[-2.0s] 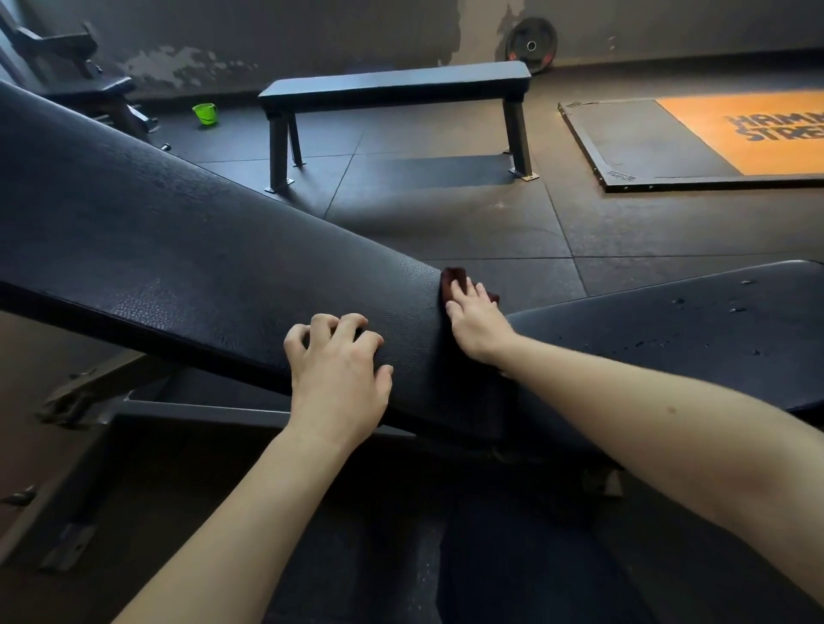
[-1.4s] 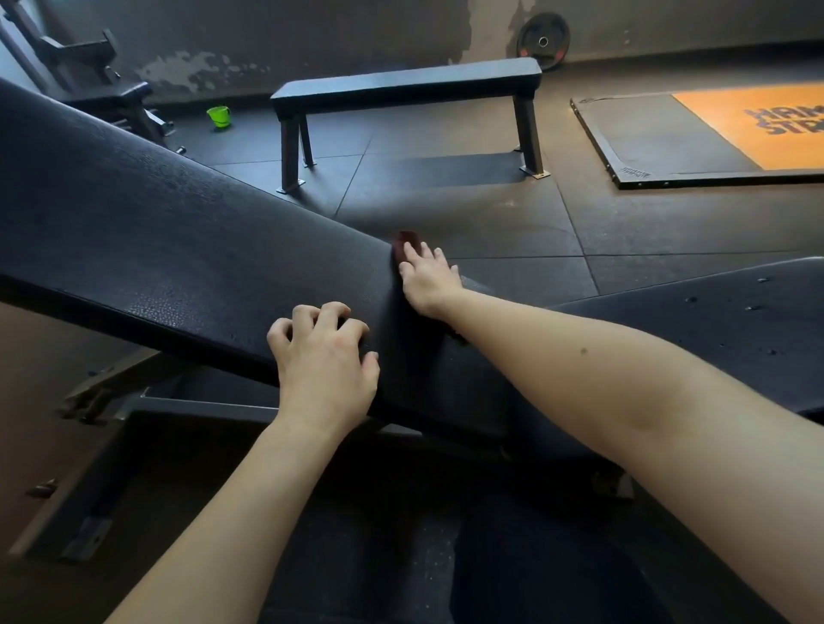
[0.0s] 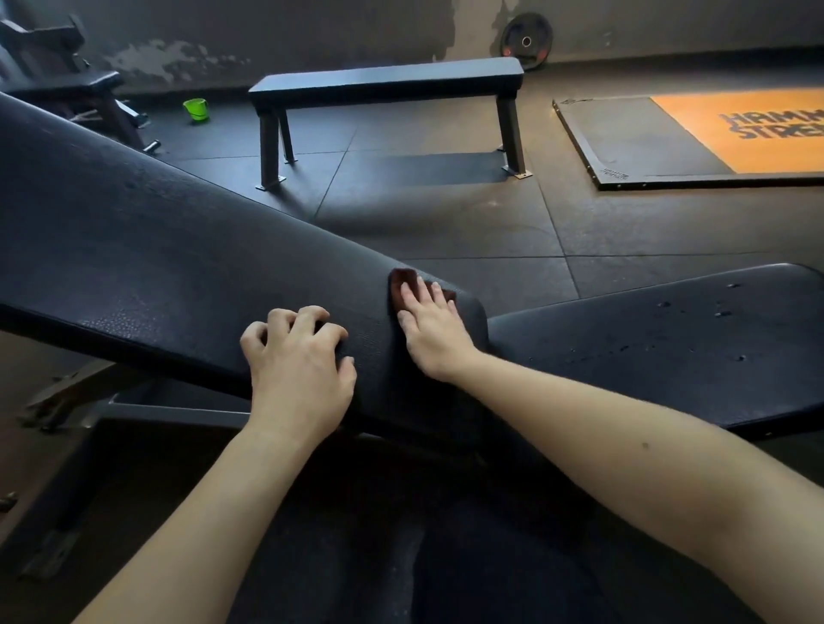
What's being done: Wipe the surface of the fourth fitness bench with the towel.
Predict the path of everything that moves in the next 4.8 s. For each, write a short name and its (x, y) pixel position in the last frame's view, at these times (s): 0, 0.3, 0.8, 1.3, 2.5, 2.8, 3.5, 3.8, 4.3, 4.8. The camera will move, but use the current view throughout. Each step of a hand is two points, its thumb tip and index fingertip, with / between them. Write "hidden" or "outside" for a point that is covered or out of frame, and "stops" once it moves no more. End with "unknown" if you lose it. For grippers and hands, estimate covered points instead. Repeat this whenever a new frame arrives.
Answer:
dark brown towel: (406, 287) (412, 299) (487, 367) (549, 360) outside outside outside (815, 330) (814, 277) (805, 346)
left hand: (344, 361)/(337, 342) (357, 372)/(345, 350) (444, 346)/(430, 330) (535, 323)/(534, 314) outside outside outside outside outside/(820, 274) (800, 355)/(796, 346)
right hand: (404, 311)/(407, 284) (411, 325)/(411, 295) (492, 304)/(471, 320) (560, 316)/(535, 317) outside outside outside outside outside outside

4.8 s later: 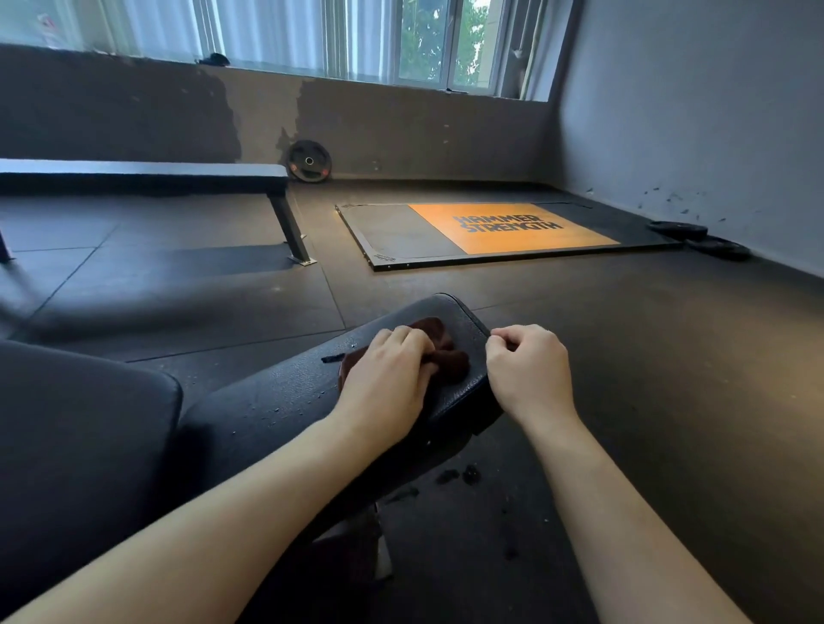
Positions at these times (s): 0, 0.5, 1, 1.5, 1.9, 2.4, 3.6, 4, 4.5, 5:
dark brown towel: (435, 352) (387, 340) (391, 370) (383, 371) (388, 419) (391, 407) (391, 344) (351, 339) (389, 367) (389, 403)
left hand: (432, 361)/(431, 354) (361, 293)/(377, 295) (339, 310)/(357, 338) (357, 337)/(344, 337) (372, 360)/(364, 349) (394, 357)/(359, 343) (392, 347)/(396, 339) (349, 336)/(349, 330) (387, 372)/(391, 358) (394, 416)/(399, 396)
right hand: (497, 339)/(484, 340) (417, 345)/(409, 320) (407, 323)/(423, 308) (402, 370)/(403, 358) (399, 400)/(405, 387) (450, 362)/(458, 329) (430, 364)/(430, 334) (436, 364)/(424, 340) (451, 365)/(427, 342) (449, 376)/(432, 346)

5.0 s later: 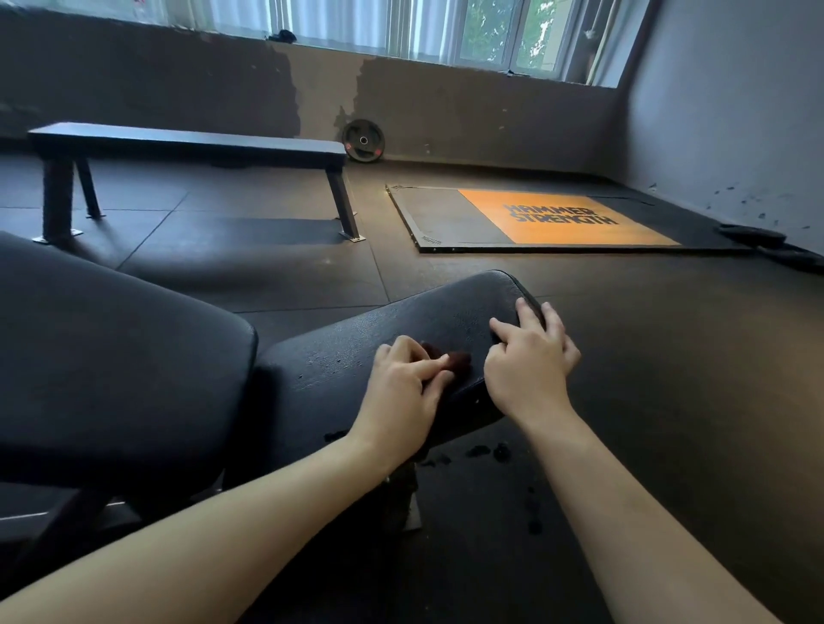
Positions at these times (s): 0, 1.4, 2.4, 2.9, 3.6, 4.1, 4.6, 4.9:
dark brown towel: (444, 362) (398, 341) (342, 342) (328, 388) (324, 402) (298, 457) (306, 448) (315, 419)
left hand: (448, 373)/(454, 356) (396, 345)/(396, 334) (343, 341)/(342, 338) (323, 386)/(323, 381) (317, 409)/(319, 399) (293, 458)/(296, 442) (300, 467)/(306, 452) (302, 417)/(315, 410)
right hand: (502, 344)/(487, 316) (430, 385)/(419, 382) (422, 383)/(414, 384) (395, 384)/(397, 372) (392, 390)/(392, 378) (382, 399)/(378, 388) (377, 396)/(377, 387) (369, 394)/(371, 385)

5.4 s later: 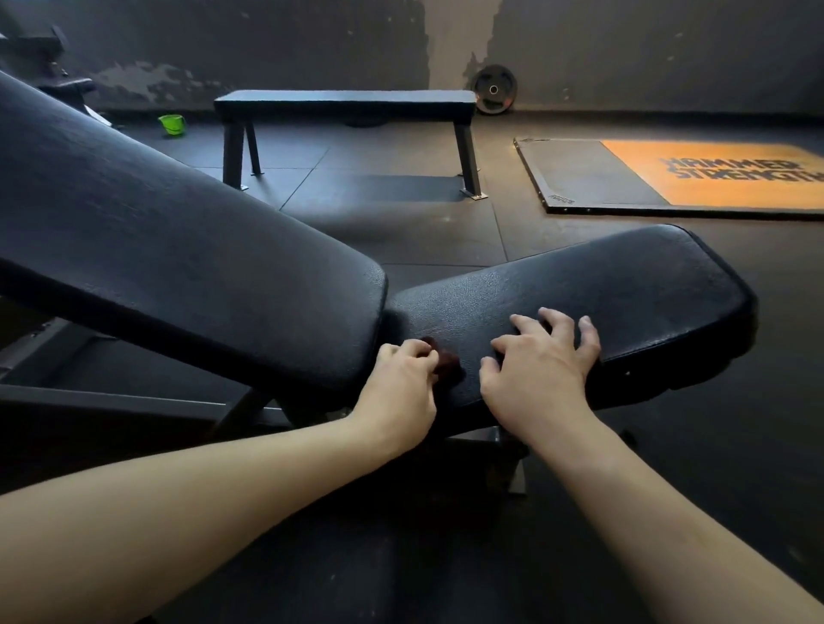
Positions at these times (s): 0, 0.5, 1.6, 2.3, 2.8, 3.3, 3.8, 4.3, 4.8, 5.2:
dark brown towel: (440, 362) (432, 287) (422, 366) (532, 368) (592, 383) (435, 326) (123, 236) outside outside outside
left hand: (426, 372)/(438, 358) (418, 290)/(420, 286) (403, 382)/(405, 359) (546, 326)/(555, 311) (562, 325)/(558, 307) (412, 276)/(401, 289) (70, 156)/(68, 166) outside outside outside
right hand: (485, 354)/(490, 345) (479, 347)/(479, 340) (479, 356)/(480, 344) (578, 312)/(564, 317) (602, 335)/(585, 326) (452, 288)/(449, 292) (127, 191)/(125, 166) outside outside outside

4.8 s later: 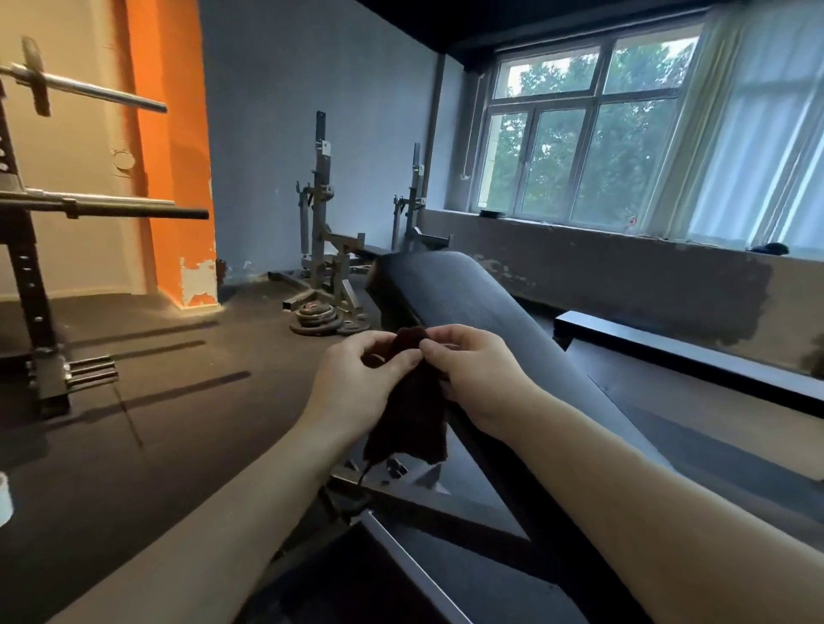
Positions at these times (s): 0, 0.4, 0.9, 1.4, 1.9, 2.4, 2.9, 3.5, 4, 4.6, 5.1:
dark brown towel: (411, 401) (364, 334) (379, 282) (385, 312) (415, 355) (410, 342) (396, 310) (411, 332) (431, 344) (426, 349) (405, 320)
left hand: (419, 348)/(411, 338) (355, 295)/(351, 286) (383, 259)/(376, 262) (376, 287)/(378, 287) (402, 318)/(401, 319) (400, 305)/(398, 308) (383, 274)/(381, 281) (395, 289)/(395, 294) (418, 308)/(416, 313) (419, 342)/(419, 349) (390, 285)/(390, 292)
right hand: (423, 347)/(415, 345) (450, 319)/(443, 317) (432, 314)/(437, 321) (426, 314)/(421, 299) (440, 317)/(420, 296) (442, 321)/(422, 298) (441, 320)/(421, 298) (440, 320)/(422, 298) (439, 319)/(419, 301) (440, 323)/(424, 302) (468, 347)/(438, 336)

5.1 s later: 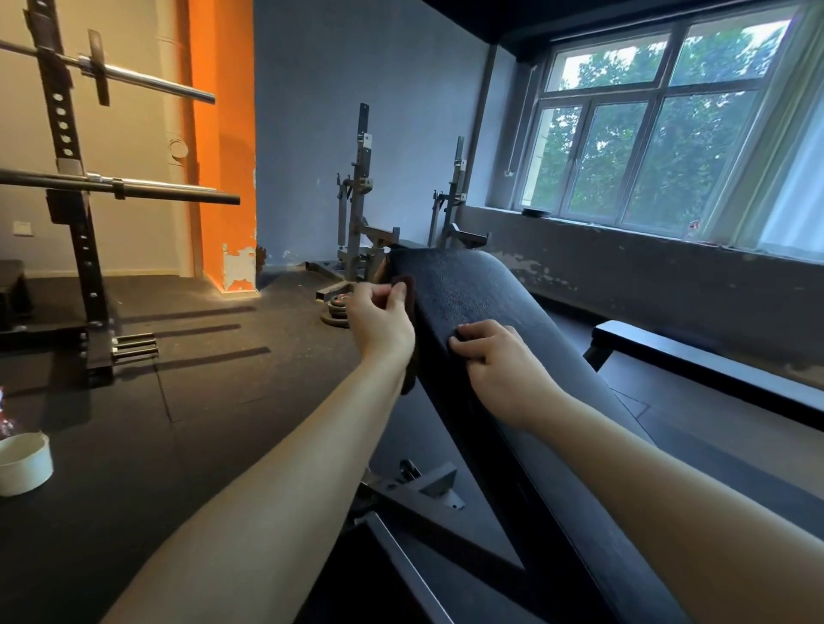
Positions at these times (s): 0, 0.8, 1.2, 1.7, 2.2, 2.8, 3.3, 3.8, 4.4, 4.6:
dark brown towel: (411, 322) (434, 357) (426, 338) (478, 407) (447, 401) (447, 404) (477, 453) (460, 439) (491, 451) (555, 550)
left hand: (397, 282)/(396, 290) (426, 334)/(424, 339) (414, 299)/(413, 308) (468, 388)/(465, 395) (447, 383)/(445, 361) (450, 381)/(434, 361) (476, 429)/(470, 419) (457, 405)/(452, 394) (490, 427)/(483, 413) (552, 541)/(555, 534)
right hand: (478, 356)/(446, 341) (489, 367)/(446, 340) (514, 391)/(473, 370) (527, 397)/(474, 378) (562, 438)/(523, 412) (553, 489)/(531, 457) (560, 500)/(531, 460) (595, 550)/(554, 490) (604, 553)/(562, 497) (622, 582)/(570, 526)

